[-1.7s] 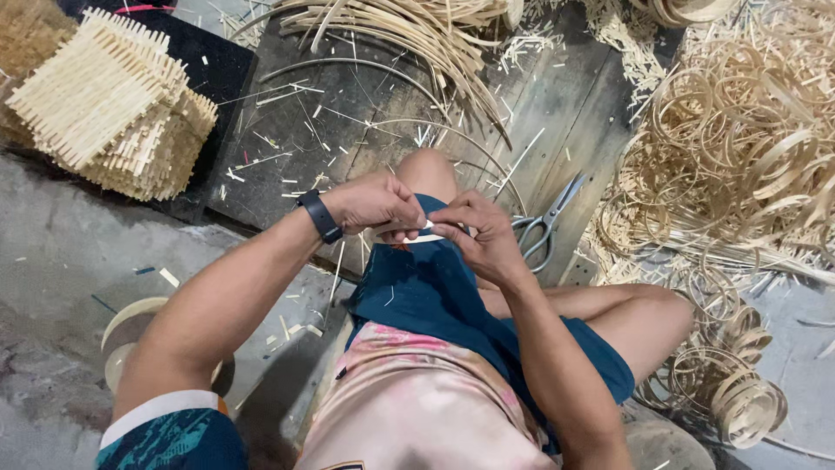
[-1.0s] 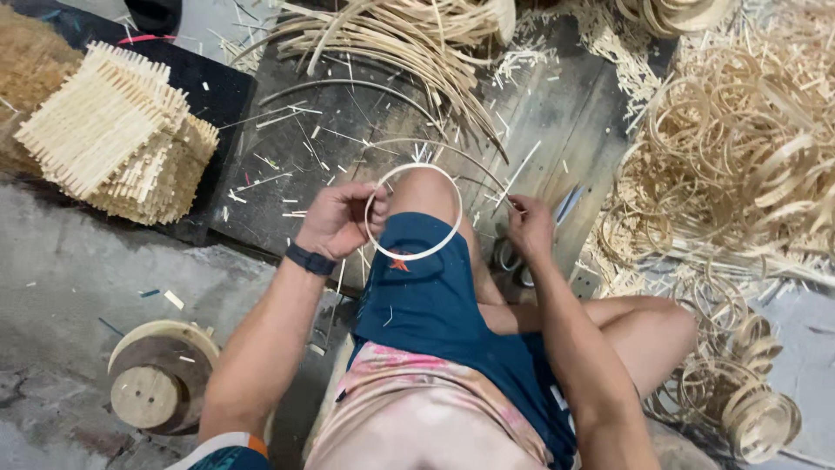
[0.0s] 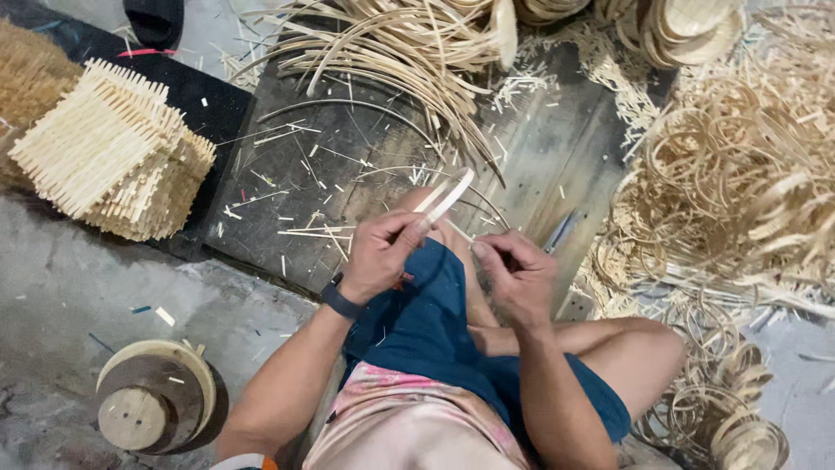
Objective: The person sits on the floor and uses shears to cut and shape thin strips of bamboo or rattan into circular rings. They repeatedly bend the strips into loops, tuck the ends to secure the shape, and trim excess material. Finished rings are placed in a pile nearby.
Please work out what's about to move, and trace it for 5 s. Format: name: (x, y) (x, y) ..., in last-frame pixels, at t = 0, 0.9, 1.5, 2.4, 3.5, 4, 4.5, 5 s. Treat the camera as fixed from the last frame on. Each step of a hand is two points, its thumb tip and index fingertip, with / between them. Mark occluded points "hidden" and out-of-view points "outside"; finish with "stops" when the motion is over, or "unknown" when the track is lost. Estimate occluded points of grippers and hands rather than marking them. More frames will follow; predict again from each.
bamboo ring: (441, 201) (476, 260) (516, 301) (530, 302) (457, 268) (478, 330) (466, 279) (484, 307)
short thin bamboo sliver: (458, 231) (476, 270) (486, 293) hidden (526, 282) (507, 293) (529, 308) (532, 288)
left hand: (423, 225)/(430, 226) (460, 277)/(465, 276) (482, 309)/(483, 319) (492, 313)/(492, 322) (479, 255)/(481, 244) (484, 290)/(490, 283) (484, 278)/(491, 275) (501, 288)/(501, 286)
right hand: (479, 246)/(481, 244) (506, 273)/(515, 258) (462, 258)/(465, 258) (501, 280)/(502, 281) (510, 303)/(524, 279) (505, 277)/(505, 279) (527, 303)/(515, 290) (519, 292)/(528, 294)

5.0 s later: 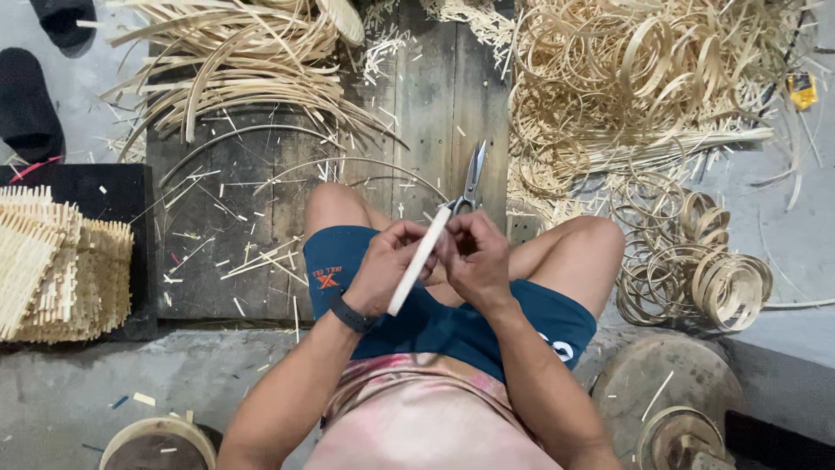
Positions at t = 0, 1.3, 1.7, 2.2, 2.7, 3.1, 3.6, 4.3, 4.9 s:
bamboo ring: (419, 261) (383, 194) (386, 197) (332, 177) (352, 176) (368, 162) (400, 176) (397, 209) (425, 255)
metal shears: (467, 196) (467, 196) (467, 196) (495, 167) (473, 177) (446, 225) (448, 241) (495, 182) (485, 174)
short thin bamboo sliver: (432, 222) hidden hidden hidden (352, 170) (388, 167) (416, 179) hidden hidden
left hand: (428, 238)/(432, 237) (362, 201)/(355, 191) (360, 188)/(353, 174) (323, 178)/(319, 171) (331, 189)/(335, 178) (365, 185)/(364, 178) (386, 195)/(389, 184) (362, 187)/(375, 187) (403, 175)/(420, 222)
right hand: (441, 233)/(450, 232) (376, 205)/(377, 218) (372, 229)/(391, 245) (474, 189)/(494, 179) (450, 193)/(464, 186) (446, 251)/(462, 227) (441, 266)/(470, 249) (480, 201)/(492, 200) (412, 224)/(411, 209)

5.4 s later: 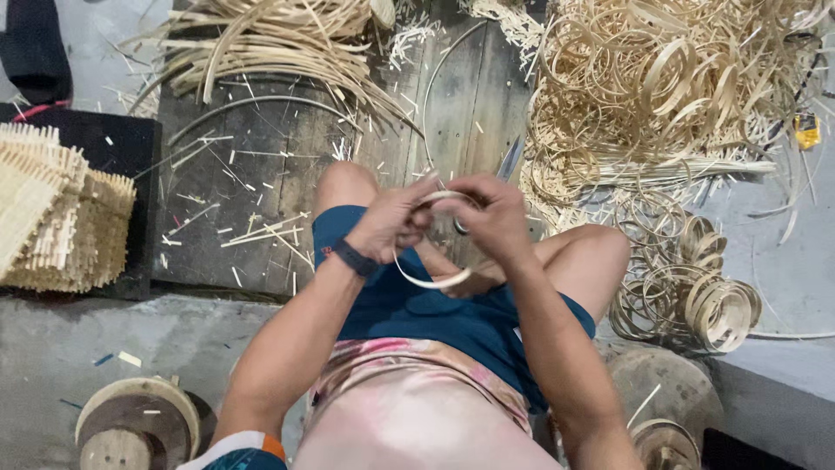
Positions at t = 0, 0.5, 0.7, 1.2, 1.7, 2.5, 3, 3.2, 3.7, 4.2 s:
bamboo ring: (438, 239) (442, 253) (441, 255) (438, 253) (432, 191) (452, 205) hidden hidden hidden hidden
long curved bamboo strip: (427, 94) (427, 94) (427, 94) (427, 94) (427, 94) (427, 94) (427, 94) (460, 80) (409, 255) (394, 245)
left hand: (423, 171)/(426, 207) (435, 197)/(418, 223) (435, 202)/(416, 225) (432, 198)/(421, 220) (384, 171)/(388, 193) (383, 187)/(392, 190) (367, 217)/(372, 216) (367, 214)/(374, 213) (200, 138)/(224, 131) (318, 218)/(317, 231)
right hand: (451, 198)/(453, 184) (468, 205)/(480, 233) (467, 205)/(483, 233) (459, 199)/(470, 228) (500, 201)/(473, 219) (494, 210)/(487, 208) (444, 210)/(457, 193) (446, 194)/(446, 188) (486, 286)/(483, 280) (472, 200)/(462, 221)

